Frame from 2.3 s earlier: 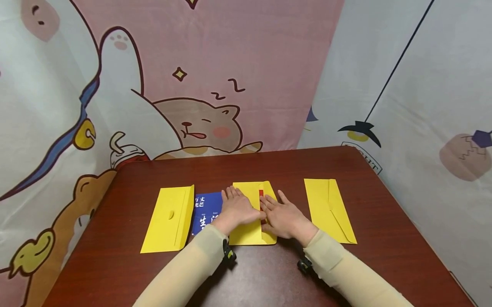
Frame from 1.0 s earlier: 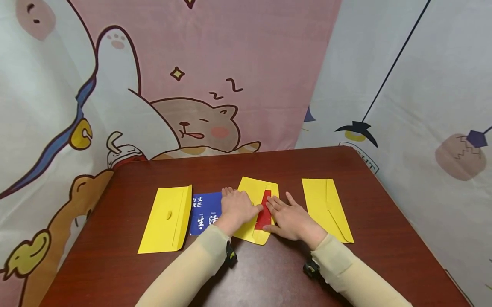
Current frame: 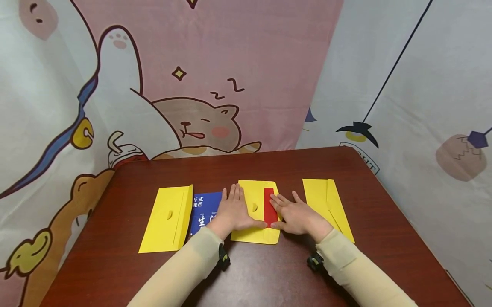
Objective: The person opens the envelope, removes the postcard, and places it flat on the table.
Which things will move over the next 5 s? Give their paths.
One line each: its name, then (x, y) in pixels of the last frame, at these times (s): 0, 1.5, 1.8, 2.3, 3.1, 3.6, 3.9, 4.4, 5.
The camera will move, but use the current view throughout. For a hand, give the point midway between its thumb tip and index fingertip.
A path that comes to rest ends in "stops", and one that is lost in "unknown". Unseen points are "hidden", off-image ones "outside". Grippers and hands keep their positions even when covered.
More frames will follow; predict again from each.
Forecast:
red postcard: (269, 207) (273, 208) (274, 208) (274, 208) (288, 206) (299, 204) (301, 207) (295, 210) (290, 213)
right hand: (276, 214) (286, 212) (293, 195) (287, 204) (303, 200) (314, 198) (315, 201) (306, 205) (303, 207)

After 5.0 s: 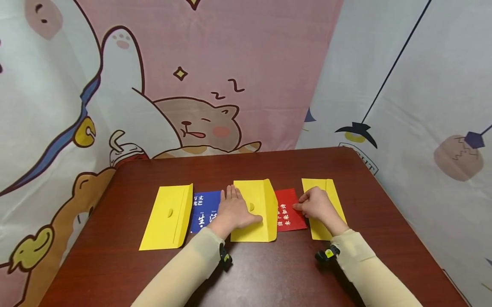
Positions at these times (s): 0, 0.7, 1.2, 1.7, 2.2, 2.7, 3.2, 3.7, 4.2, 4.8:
red postcard: (288, 210) (289, 221) stops
left hand: (255, 202) (277, 194) (316, 200) (321, 206) stops
right hand: (302, 206) (320, 201) (330, 206) (333, 209) (333, 210) (334, 210) (343, 207) (349, 207) stops

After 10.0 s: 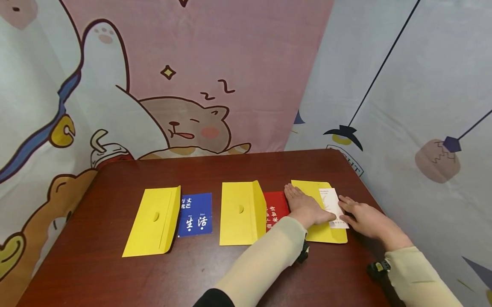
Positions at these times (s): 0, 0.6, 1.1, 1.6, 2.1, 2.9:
white postcard: (332, 208) (333, 207) (333, 207) (337, 207) (344, 207) (361, 210)
right hand: (344, 212) (349, 201) (346, 205) (351, 204) (363, 204) (381, 208)

